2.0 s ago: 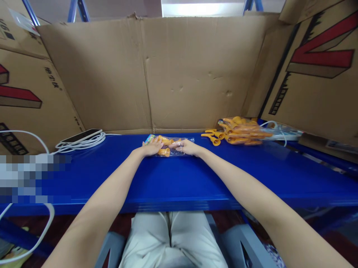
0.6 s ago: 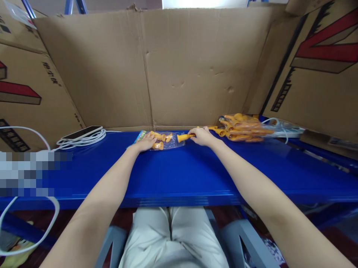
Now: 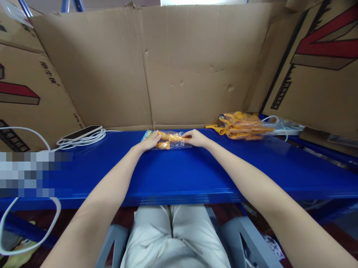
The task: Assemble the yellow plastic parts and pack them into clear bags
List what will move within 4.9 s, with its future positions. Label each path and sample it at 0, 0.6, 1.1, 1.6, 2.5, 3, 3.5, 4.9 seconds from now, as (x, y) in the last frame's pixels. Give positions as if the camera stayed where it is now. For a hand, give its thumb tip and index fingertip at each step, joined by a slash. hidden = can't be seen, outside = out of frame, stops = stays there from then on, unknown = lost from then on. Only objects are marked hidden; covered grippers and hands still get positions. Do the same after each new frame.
yellow plastic part: (216, 129) (216, 129) (216, 129) (214, 127) (196, 136) (191, 135) (179, 137) hidden
right hand: (183, 142)/(179, 140) (184, 140)/(180, 141) (180, 141)/(176, 142) (211, 133)/(213, 128) (197, 130)/(194, 134) (198, 138)/(192, 135) (186, 141)/(181, 137) (181, 141)/(181, 138)

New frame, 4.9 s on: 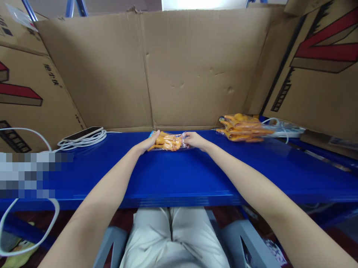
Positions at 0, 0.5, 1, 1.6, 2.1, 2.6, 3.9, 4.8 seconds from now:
clear bag of yellow parts: (168, 141) (170, 142) (171, 142) (168, 142) (170, 144) (173, 145) (172, 153) (171, 155)
left hand: (160, 130)/(169, 135) (160, 128)/(169, 135) (162, 135)/(164, 131) (157, 138)/(160, 127) (162, 138)/(164, 131) (159, 135)/(161, 130) (160, 139)/(158, 141) (158, 141)/(157, 138)
right hand: (181, 143)/(181, 139) (182, 142)/(181, 138) (181, 143)/(182, 140) (177, 140)/(180, 144) (191, 136)/(191, 139) (193, 132)/(196, 136) (185, 139)/(186, 134) (185, 140)/(185, 138)

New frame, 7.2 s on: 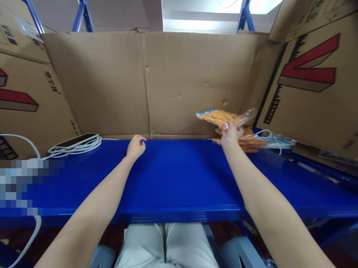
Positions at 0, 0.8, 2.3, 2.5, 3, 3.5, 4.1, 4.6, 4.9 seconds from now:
clear bag of yellow parts: (224, 118) (239, 126) stops
left hand: (142, 143)/(147, 142) (144, 143)/(148, 142) (128, 146)/(121, 141) (103, 147)/(88, 143) (85, 148)/(65, 148) (126, 133)/(121, 126) (151, 145)/(155, 142) stops
right hand: (231, 119)/(235, 123) (234, 129)/(243, 125) (193, 148)/(189, 147) (193, 148)/(191, 148) (194, 149)/(192, 149) (194, 149)/(191, 149) (205, 135)/(203, 128) (225, 127)/(230, 125) (229, 125)/(236, 124)

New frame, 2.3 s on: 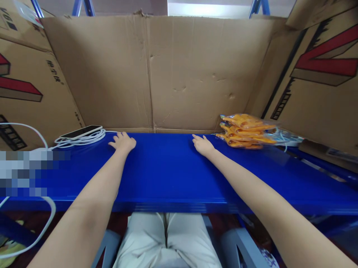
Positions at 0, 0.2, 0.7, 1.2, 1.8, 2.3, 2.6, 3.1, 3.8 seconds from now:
clear bag of yellow parts: (245, 122) (245, 122) (245, 122) (245, 122) (245, 122) (245, 122) (244, 122) (237, 123) (175, 142)
left hand: (132, 138)/(124, 134) (107, 139)/(92, 135) (89, 139)/(71, 139) (130, 125)/(124, 119) (154, 138)/(158, 135) (154, 138)/(158, 135) (154, 139)/(158, 136) (155, 140)/(159, 138) (155, 147)/(155, 132)
right hand: (196, 143)/(192, 142) (196, 143)/(194, 143) (197, 143)/(195, 144) (197, 144)/(194, 143) (209, 129)/(207, 122) (230, 122)/(235, 120) (235, 120)/(241, 119) (221, 125)/(222, 127) (175, 144)/(171, 142)

